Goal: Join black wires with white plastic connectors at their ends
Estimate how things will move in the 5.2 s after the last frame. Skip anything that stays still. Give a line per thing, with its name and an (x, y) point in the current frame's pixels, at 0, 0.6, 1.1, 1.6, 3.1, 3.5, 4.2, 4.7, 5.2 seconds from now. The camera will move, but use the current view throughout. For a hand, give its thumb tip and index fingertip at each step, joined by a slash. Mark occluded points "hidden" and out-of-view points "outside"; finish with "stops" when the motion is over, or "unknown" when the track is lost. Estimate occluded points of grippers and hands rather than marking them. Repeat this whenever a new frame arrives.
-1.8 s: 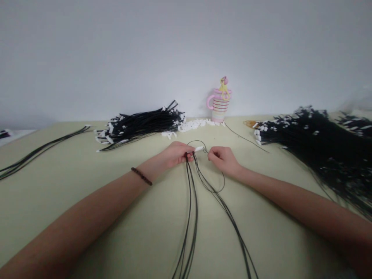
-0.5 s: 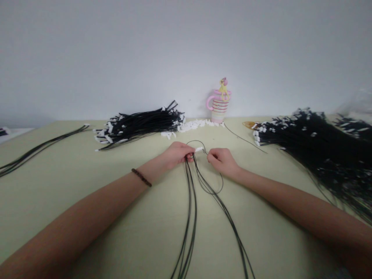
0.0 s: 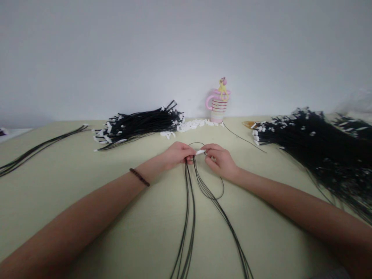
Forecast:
bunch of black wires with white connector: (192, 172) (192, 167) (183, 160) (193, 171) stops
left hand: (198, 153)/(196, 158) (195, 146)/(193, 149) (190, 131)/(187, 135) (203, 152)/(200, 158) (196, 147)/(195, 151) (194, 145)/(192, 148) (193, 145)/(191, 148) (193, 145)/(191, 147) (196, 147)/(194, 150)
right hand: (208, 158)/(207, 162) (205, 154)/(206, 158) (213, 154)/(209, 153) (219, 134)/(208, 139) (202, 160)/(199, 156) (250, 104)/(241, 107) (212, 155)/(215, 162) (213, 154)/(217, 162) (208, 156)/(210, 160)

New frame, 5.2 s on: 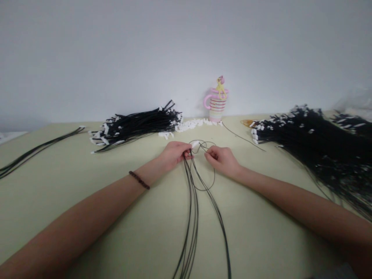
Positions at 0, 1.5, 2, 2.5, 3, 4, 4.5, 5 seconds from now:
bunch of black wires with white connector: (192, 170) (193, 172) (193, 172) (193, 172) (193, 173) (193, 171) (185, 163) (191, 170)
left hand: (195, 147)/(193, 150) (198, 150)/(196, 154) (197, 150)/(196, 154) (198, 150)/(197, 155) (199, 153)/(197, 160) (197, 147)/(195, 152) (191, 138)/(190, 141) (199, 148)/(197, 154)
right hand: (207, 155)/(209, 159) (207, 155)/(209, 162) (208, 156)/(209, 162) (208, 155)/(210, 162) (207, 158)/(210, 163) (207, 156)/(206, 158) (213, 150)/(210, 149) (214, 142)/(211, 136)

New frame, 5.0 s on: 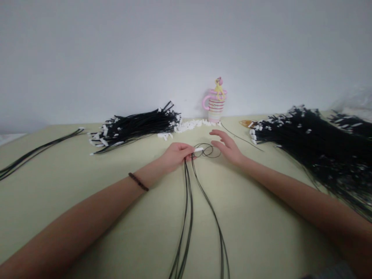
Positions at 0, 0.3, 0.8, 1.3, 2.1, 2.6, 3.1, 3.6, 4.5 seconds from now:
right hand: (212, 143)/(210, 137) (193, 166)/(196, 171) (196, 166)/(198, 169) (221, 133)/(212, 133) (221, 129)/(221, 127) (207, 158)/(209, 163) (207, 158)/(210, 163) (207, 160)/(210, 163) (206, 158)/(207, 161)

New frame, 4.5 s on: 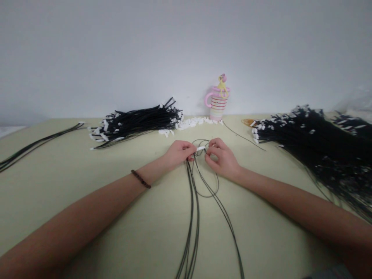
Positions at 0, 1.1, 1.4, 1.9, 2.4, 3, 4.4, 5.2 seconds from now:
bunch of black wires with white connector: (193, 170) (193, 170) (188, 161) (187, 157) (192, 167) (189, 163) (193, 169) (193, 169)
left hand: (198, 149)/(197, 153) (198, 148)/(198, 153) (188, 133)/(186, 138) (195, 129)/(193, 134) (203, 146)/(204, 153) (190, 140)/(190, 144) (195, 145)/(194, 149) (196, 146)/(194, 150)
right hand: (208, 156)/(209, 159) (208, 154)/(207, 156) (208, 152)/(204, 152) (209, 155)/(205, 155) (216, 144)/(212, 140) (214, 151)/(214, 145) (240, 115)/(237, 121) (204, 150)/(206, 158)

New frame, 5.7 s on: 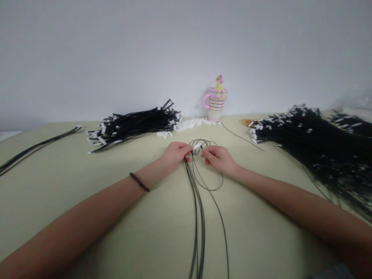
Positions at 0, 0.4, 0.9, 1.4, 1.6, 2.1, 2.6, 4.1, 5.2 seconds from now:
bunch of black wires with white connector: (192, 170) (192, 171) (192, 171) (192, 172) (192, 172) (192, 174) (192, 173) (179, 162) (189, 168)
left hand: (195, 147)/(194, 152) (195, 148)/(194, 152) (195, 148)/(195, 153) (196, 149)/(195, 154) (197, 150)/(195, 155) (198, 152)/(198, 156) (199, 153)/(199, 157) (192, 142)/(192, 148) (193, 148)/(192, 156)
right hand: (203, 151)/(202, 159) (202, 152)/(206, 154) (204, 153)/(206, 155) (205, 152)/(206, 155) (205, 152)/(206, 155) (207, 155)/(206, 158) (207, 155)/(206, 158) (212, 146)/(209, 142) (205, 148)/(200, 150)

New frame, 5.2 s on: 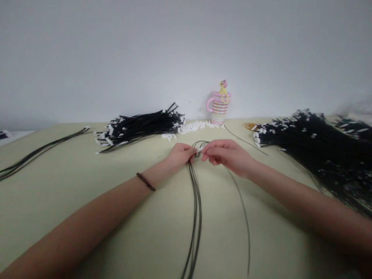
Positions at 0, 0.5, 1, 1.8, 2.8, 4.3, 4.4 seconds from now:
left hand: (197, 150)/(196, 158) (198, 151)/(196, 156) (196, 149)/(194, 153) (197, 151)/(196, 156) (200, 156)/(197, 162) stops
right hand: (210, 150)/(204, 152) (273, 89)/(263, 91) (210, 158)/(212, 165) (210, 159)/(213, 165) (208, 162)/(206, 164) (208, 154)/(205, 148) (204, 159)/(200, 155)

